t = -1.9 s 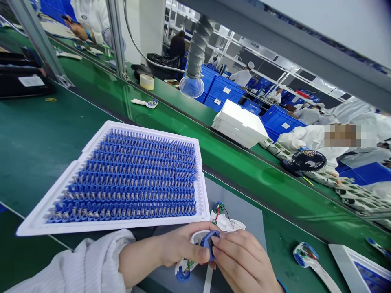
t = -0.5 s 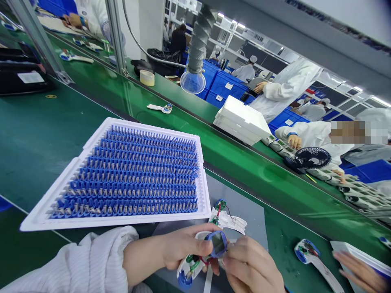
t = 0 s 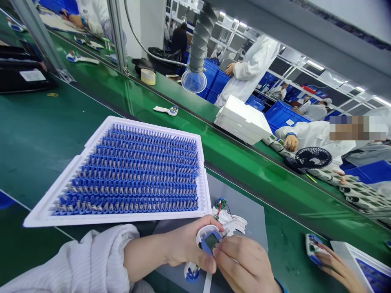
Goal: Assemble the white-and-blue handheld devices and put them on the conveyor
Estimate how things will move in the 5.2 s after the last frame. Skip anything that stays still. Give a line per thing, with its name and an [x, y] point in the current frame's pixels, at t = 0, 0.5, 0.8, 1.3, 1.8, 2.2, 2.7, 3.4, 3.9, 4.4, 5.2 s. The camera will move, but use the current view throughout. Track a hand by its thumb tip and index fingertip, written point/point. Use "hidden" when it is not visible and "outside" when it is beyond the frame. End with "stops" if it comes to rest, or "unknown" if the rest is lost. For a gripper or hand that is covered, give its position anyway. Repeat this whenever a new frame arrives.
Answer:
white-and-blue handheld device: [205, 246] [205, 245] [206, 243] [229, 244] [288, 245] stops
white-and-blue handheld device: [227, 216] [227, 216] [227, 216] [227, 216] [224, 214] [228, 244] [222, 260] [204, 242] [202, 251] [204, 247] [209, 246]
left hand: [211, 288]/[219, 232] outside/[219, 235] [219, 277]/[220, 238] [229, 280]/[221, 219] [222, 258]/[224, 240] [217, 265]/[211, 208] [212, 285]/[231, 252] [219, 242]/[217, 232] [223, 261]/[222, 244] [211, 233]/[222, 231] outside/[218, 237]
right hand: [224, 260]/[215, 254] [220, 261]/[211, 253] [219, 260]/[210, 250] [251, 243]/[243, 235] [226, 203]/[230, 199] [226, 234]/[224, 216] [231, 273]/[215, 253] [223, 249]/[216, 242] [223, 240]/[215, 238] [225, 251]/[219, 252] [227, 266]/[217, 257]

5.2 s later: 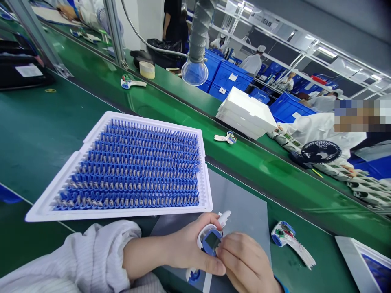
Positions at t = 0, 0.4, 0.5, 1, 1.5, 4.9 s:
white-and-blue handheld device: [208, 243] [207, 248] [207, 248] [221, 238] [216, 234] [294, 230]
left hand: outside/[218, 233] outside/[222, 243] [220, 289]/[222, 244] [227, 282]/[217, 213] [230, 263]/[224, 224] [217, 275]/[226, 245]
right hand: [227, 263]/[217, 253] [224, 267]/[212, 259] [224, 267]/[212, 259] [236, 232]/[229, 227] [230, 254]/[221, 247] unknown

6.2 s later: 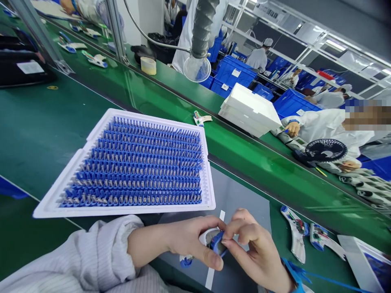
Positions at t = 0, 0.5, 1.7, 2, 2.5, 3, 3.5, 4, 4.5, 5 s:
white-and-blue handheld device: [206, 243] [207, 240] [206, 238] [207, 238] [206, 240] [207, 238] [205, 241] [206, 238] [210, 235] [213, 236]
left hand: [224, 274]/[225, 244] [225, 269]/[228, 238] [227, 264]/[226, 235] [227, 263]/[225, 235] [225, 259]/[225, 235] [227, 268]/[226, 234] [224, 251]/[225, 232] [218, 235]/[224, 226] [224, 268]/[226, 223] [225, 257]/[234, 231]
right hand: [229, 235]/[242, 249] [231, 234]/[241, 252] [229, 230]/[234, 245] [229, 231]/[230, 244] [233, 233]/[236, 248] [230, 232]/[234, 245] [234, 241]/[235, 254] [228, 239]/[224, 241] [230, 245]/[222, 243] [235, 247]/[227, 244]

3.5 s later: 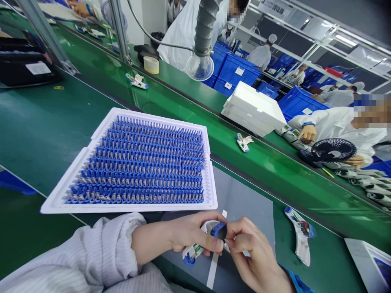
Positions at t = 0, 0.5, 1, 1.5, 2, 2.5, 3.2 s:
white-and-blue handheld device: [206, 241] [209, 238] [212, 236] stops
left hand: [226, 251]/[227, 233] [221, 235]/[227, 226] [226, 268]/[229, 224] [228, 258]/[236, 232] [225, 291]/[228, 222] [228, 261]/[230, 229] [221, 215]/[223, 215]
right hand: [236, 242]/[237, 255] [231, 240]/[226, 242] [232, 245]/[224, 243] [237, 248]/[230, 244] [232, 251]/[223, 246] [227, 251]/[218, 245] [228, 246]/[228, 229]

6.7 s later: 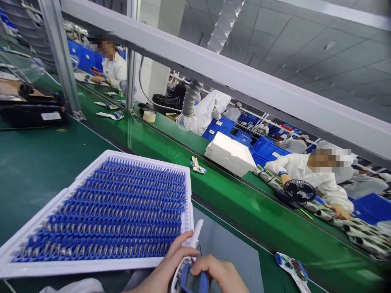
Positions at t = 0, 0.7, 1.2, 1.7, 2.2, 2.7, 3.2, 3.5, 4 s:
white-and-blue handheld device: [188, 267] outside outside outside outside outside [172, 284] stops
left hand: outside/[195, 253] outside outside/[203, 288] outside outside outside/[202, 284] outside/[199, 265] outside/[200, 270] outside/[201, 274]
right hand: outside/[189, 273] outside outside outside outside outside outside outside outside

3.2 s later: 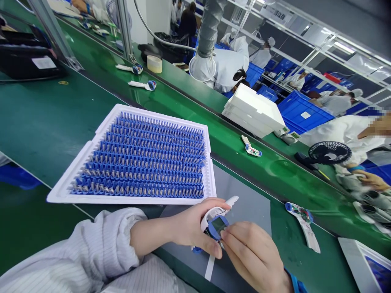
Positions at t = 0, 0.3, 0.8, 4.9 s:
white-and-blue handheld device: [213, 224] [212, 226] [211, 225] [369, 265]
white-and-blue handheld device: [250, 147] [250, 147] [250, 147] [231, 225]
left hand: [222, 272]/[229, 209] [223, 273]/[229, 213] [227, 243]/[230, 216] [212, 236]/[222, 211]
right hand: [231, 244]/[221, 237] [228, 248]/[219, 239] [227, 238]/[218, 231] [224, 253]/[223, 230]

